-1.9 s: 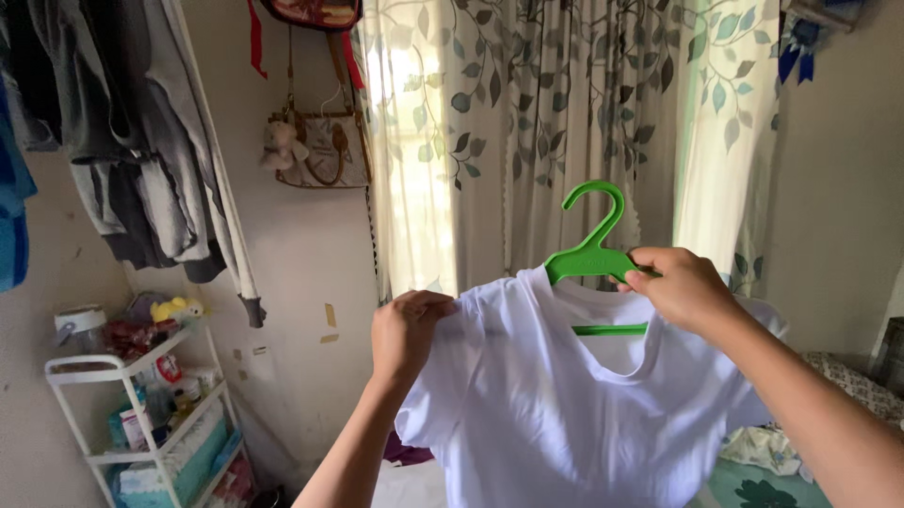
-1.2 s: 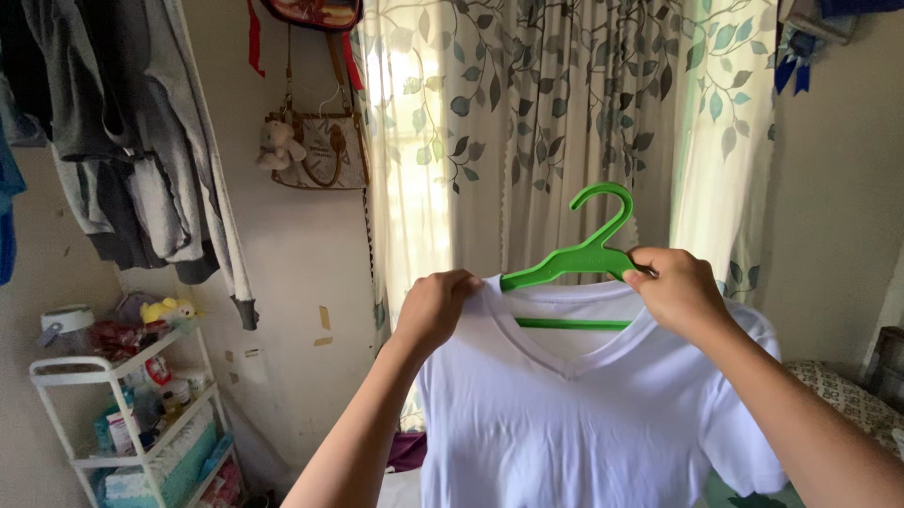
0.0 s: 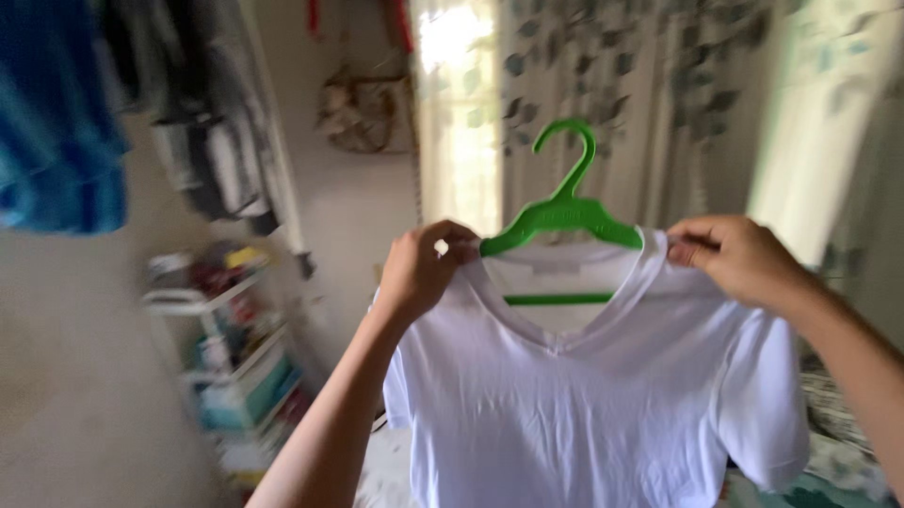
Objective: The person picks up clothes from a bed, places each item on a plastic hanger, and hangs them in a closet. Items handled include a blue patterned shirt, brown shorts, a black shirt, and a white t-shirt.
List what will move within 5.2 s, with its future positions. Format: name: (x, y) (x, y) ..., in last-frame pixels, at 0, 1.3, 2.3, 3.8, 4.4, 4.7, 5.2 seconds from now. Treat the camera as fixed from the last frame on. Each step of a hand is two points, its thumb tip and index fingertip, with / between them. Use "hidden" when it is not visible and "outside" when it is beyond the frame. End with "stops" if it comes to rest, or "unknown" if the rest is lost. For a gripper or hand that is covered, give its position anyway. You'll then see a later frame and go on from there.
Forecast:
right hand: (673, 252)/(666, 246) outside unknown

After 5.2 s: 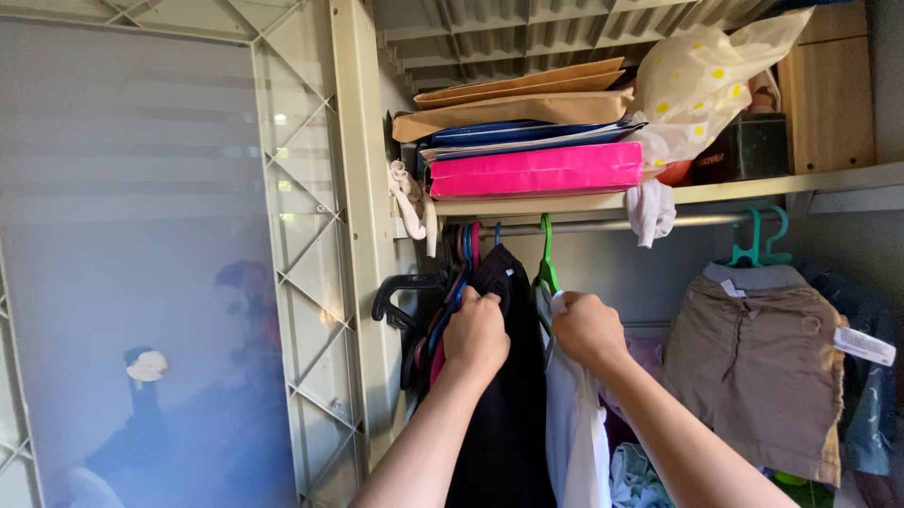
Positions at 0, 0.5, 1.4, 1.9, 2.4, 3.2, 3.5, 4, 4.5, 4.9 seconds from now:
white V-neck t-shirt: (575, 416) (580, 425) (582, 487) outside outside hidden hidden hidden hidden hidden
green plastic hanger: (547, 274) (551, 265) (554, 283) (565, 277) (565, 277) hidden hidden hidden hidden hidden
black shirt on a hanger: (508, 395) (509, 411) (522, 407) (543, 401) (514, 373) hidden hidden hidden hidden hidden
left hand: (487, 331)/(494, 300) (507, 341)/(509, 305) (574, 393)/(557, 359) (606, 491)/(578, 448) outside unknown
right hand: (565, 318)/(558, 301) (567, 297)/(566, 291) (543, 349)/(564, 345) (570, 437)/(585, 435) outside unknown

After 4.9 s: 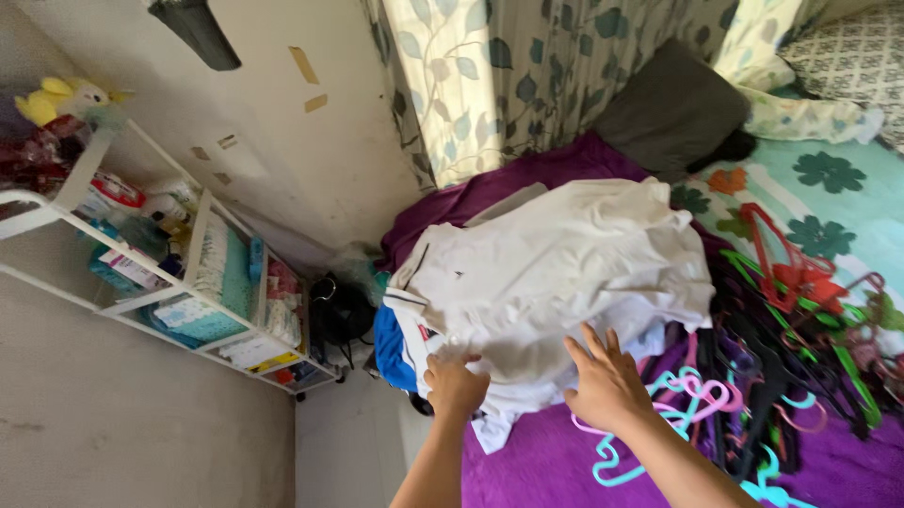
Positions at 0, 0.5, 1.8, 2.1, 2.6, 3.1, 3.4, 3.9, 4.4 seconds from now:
white polo shirt with dark trim: (551, 282) (574, 272) (603, 293) (605, 301) (602, 260) (619, 290) (614, 299) (614, 278) (584, 280)
left hand: (482, 379)/(475, 358) (558, 307)/(576, 293) (609, 190)/(623, 190) (667, 282)/(535, 222) (572, 281)/(547, 281) (580, 247)/(669, 231) (694, 288)/(644, 234) (581, 310)/(627, 306) (530, 224)/(620, 198)
right hand: (571, 395)/(570, 339) (564, 317)/(568, 308) (644, 289)/(627, 286) (634, 225)/(636, 249) (684, 173)/(688, 201) (706, 271)/(712, 230) (697, 250)/(675, 266) (730, 168)/(700, 171) (712, 268)/(705, 275)

